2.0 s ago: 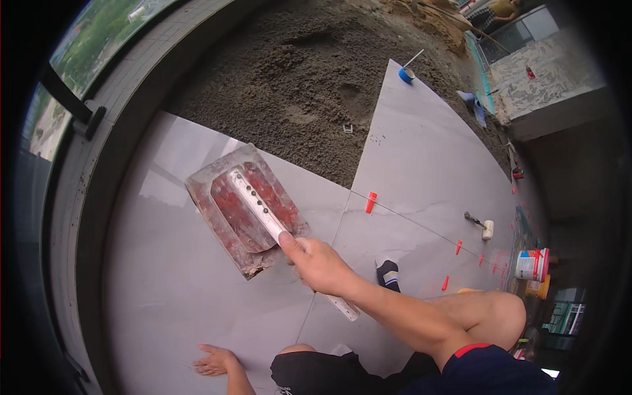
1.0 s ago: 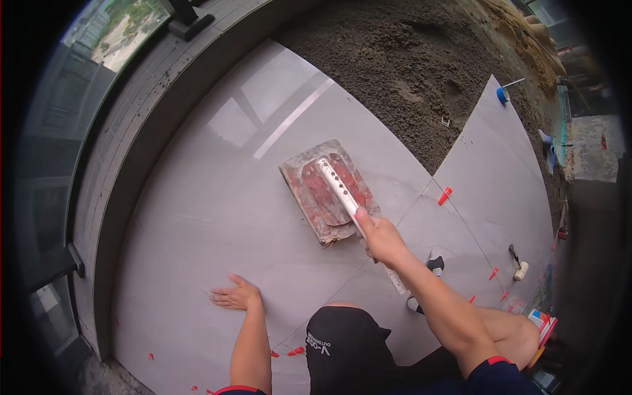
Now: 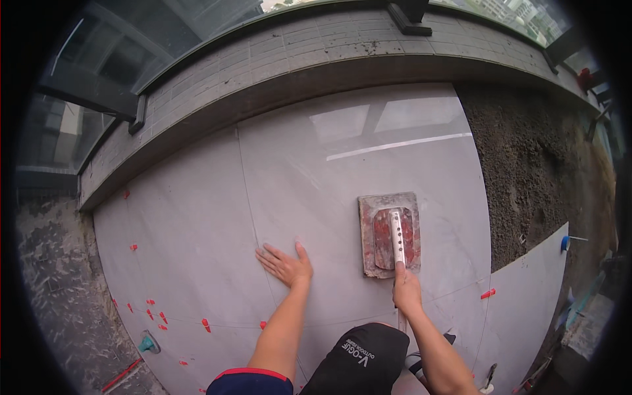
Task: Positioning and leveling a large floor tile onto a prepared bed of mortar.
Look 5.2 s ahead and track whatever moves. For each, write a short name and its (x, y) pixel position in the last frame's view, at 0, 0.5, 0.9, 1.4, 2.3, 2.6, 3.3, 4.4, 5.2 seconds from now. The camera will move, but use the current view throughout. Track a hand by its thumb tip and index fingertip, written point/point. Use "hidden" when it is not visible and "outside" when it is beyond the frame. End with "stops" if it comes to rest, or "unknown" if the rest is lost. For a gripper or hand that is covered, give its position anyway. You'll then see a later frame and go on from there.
red rubber tile beater with metal handle: (391, 235) (357, 210) (341, 133) (317, 135) (445, 180) (448, 258) (466, 240) (403, 214) (275, 118)
left hand: (298, 244)/(263, 245) (302, 245)/(266, 246) (303, 244)/(267, 245) (298, 244)/(265, 244) (285, 238)/(255, 239) (285, 235)/(253, 238) (282, 233)/(251, 236) (298, 240)/(264, 243) (309, 244)/(271, 246)
right hand: (401, 258)/(400, 277) (372, 226)/(378, 247) (352, 198)/(356, 212) (360, 216)/(363, 226) (461, 248)/(443, 260) (449, 278)/(439, 287) (466, 270)/(447, 289) (411, 238)/(408, 254) (330, 145)/(342, 182)

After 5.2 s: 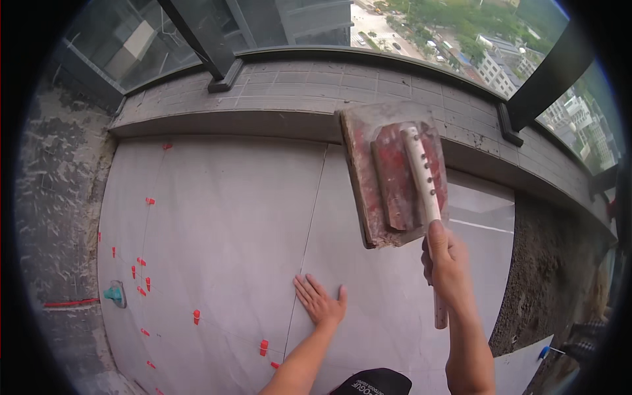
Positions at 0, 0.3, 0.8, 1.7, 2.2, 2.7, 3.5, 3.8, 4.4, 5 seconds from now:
red rubber tile beater with metal handle: (399, 176) (380, 226) (384, 238) (432, 299) (429, 316) (434, 331) (449, 342) (512, 335) (461, 324) (479, 263)
left hand: (342, 288)/(306, 275) (342, 287)/(307, 275) (346, 284)/(311, 273) (335, 280)/(304, 270) (358, 352)/(345, 328) (350, 358)/(342, 333) (345, 355)/(339, 331) unknown
right hand: (440, 227)/(430, 259) (391, 242)/(397, 259) (399, 254)/(403, 266) (453, 326)/(447, 336) (448, 331)/(443, 345) (437, 355)/(432, 361) (449, 359)/(437, 367) (497, 383)/(479, 382) (469, 338)/(457, 349) (494, 271)/(482, 286)

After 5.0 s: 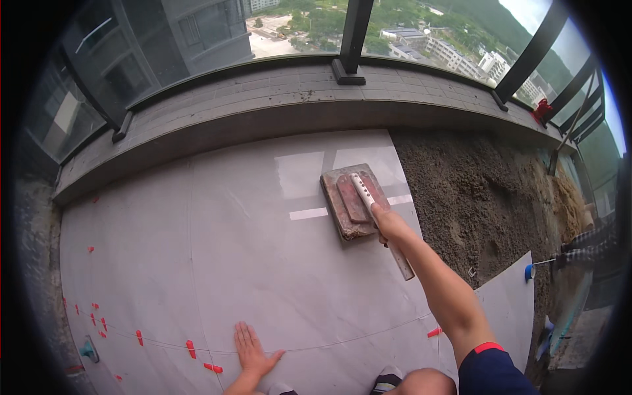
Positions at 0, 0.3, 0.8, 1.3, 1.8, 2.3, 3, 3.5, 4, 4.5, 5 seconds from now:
red rubber tile beater with metal handle: (357, 201) (398, 104) (318, 252) (315, 267) (261, 277) (232, 263) (248, 309) (327, 259) (342, 207) (240, 213) (240, 205)
left hand: (283, 352)/(247, 325) (288, 349)/(253, 324) (288, 345)/(249, 326) (288, 359)/(252, 345) unknown
right hand: (377, 203)/(378, 225) (432, 150)/(424, 174) (344, 252)/(357, 271) (349, 281)/(361, 292) (305, 317)/(323, 314) (288, 311)/(307, 314) (268, 313)/(292, 312) (354, 262)/(366, 280) (368, 236)/(370, 251) (272, 219)/(290, 243) (260, 198)/(277, 218)

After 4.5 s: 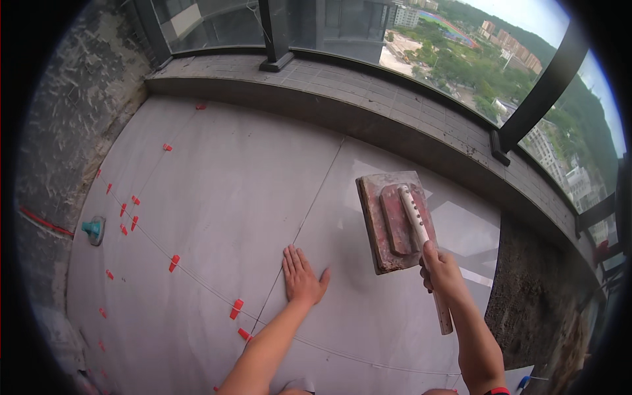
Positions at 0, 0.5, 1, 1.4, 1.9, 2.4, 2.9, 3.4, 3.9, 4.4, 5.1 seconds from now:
red rubber tile beater with metal handle: (399, 221) (386, 210) (383, 211) (399, 233) (468, 269) (522, 250) (428, 293) (464, 335) (505, 315) (443, 323) (404, 312)
left hand: (328, 270)/(297, 250) (328, 272)/(296, 250) (327, 271)/(297, 250) (324, 270)/(295, 248) (316, 268)/(291, 246) (313, 267)/(292, 246) (343, 338)/(345, 304) (341, 351)/(348, 311) (341, 352)/(348, 311) (347, 355)/(344, 317) (338, 343)/(319, 311)
right hand: (430, 243)/(427, 269) (410, 215)/(411, 240) (396, 225)/(402, 246) (422, 246)/(422, 269) (480, 278)/(466, 296) (511, 279)/(496, 294) (428, 307)/(413, 322) (460, 356)/(445, 365) (488, 360)/(470, 367) (453, 339)/(440, 355) (421, 334)/(421, 347)

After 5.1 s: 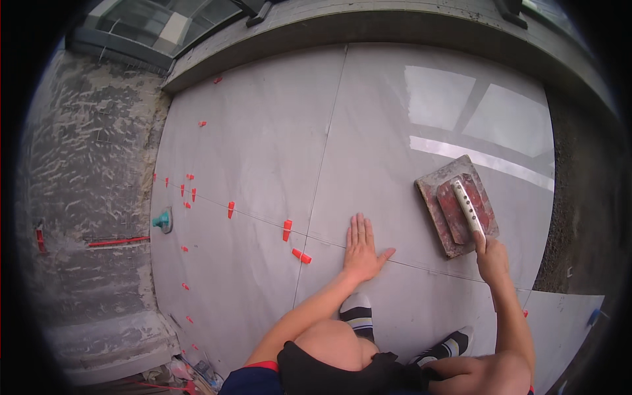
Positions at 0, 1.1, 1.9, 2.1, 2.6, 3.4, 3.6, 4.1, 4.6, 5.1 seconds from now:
red rubber tile beater with metal handle: (458, 206) (534, 67) (464, 83) (391, 95) (384, 118) (491, 196) (489, 188) (508, 213) (485, 205) (444, 214)
left hand: (393, 251)/(367, 217) (361, 183)/(324, 171) (366, 185)/(328, 173) (367, 183)/(328, 171) (367, 182)/(330, 170) (370, 194)/(346, 174) (377, 207)/(357, 182) (372, 223)/(352, 197) (376, 255)/(349, 219) (378, 250)/(349, 214)
right hand: (479, 232)/(484, 251) (573, 120)/(564, 151) (487, 116)/(488, 145) (424, 97)/(435, 125) (400, 129)/(417, 155) (512, 237)/(500, 263) (522, 222)/(511, 255) (534, 249)/(521, 277) (510, 233)/(504, 263) (468, 232)/(473, 263)

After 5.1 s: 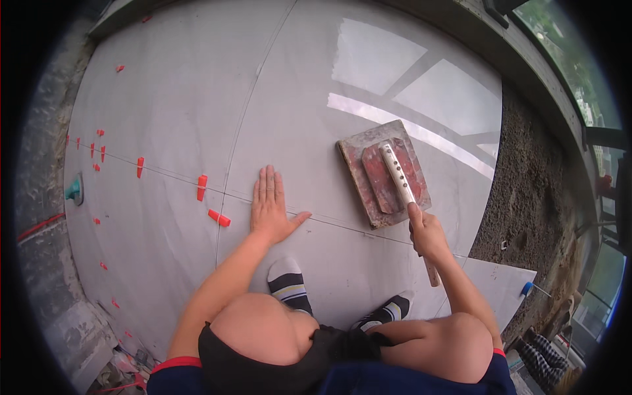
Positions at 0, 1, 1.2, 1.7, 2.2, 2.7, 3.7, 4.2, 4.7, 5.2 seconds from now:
red rubber tile beater with metal handle: (386, 174) (344, 147) (331, 124) (325, 128) (321, 121) (406, 141) (461, 162) (432, 180) (435, 186) (389, 177)
left hand: (307, 209)/(274, 167) (313, 214)/(281, 174) (312, 213)/(279, 174) (312, 214)/(278, 175) (312, 213)/(280, 175) (294, 147)/(249, 123) (337, 224)/(340, 167) (333, 219)/(338, 165) (331, 219)/(339, 164) (360, 138)/(363, 115)
right hand: (414, 196)/(415, 227) (361, 163)/(382, 190) (380, 138)/(393, 177) (358, 131)/(375, 166) (341, 136)/(362, 160) (439, 157)/(436, 189) (490, 209)/(464, 230) (455, 204)/(435, 223) (451, 213)/(429, 229) (461, 260)/(459, 270)

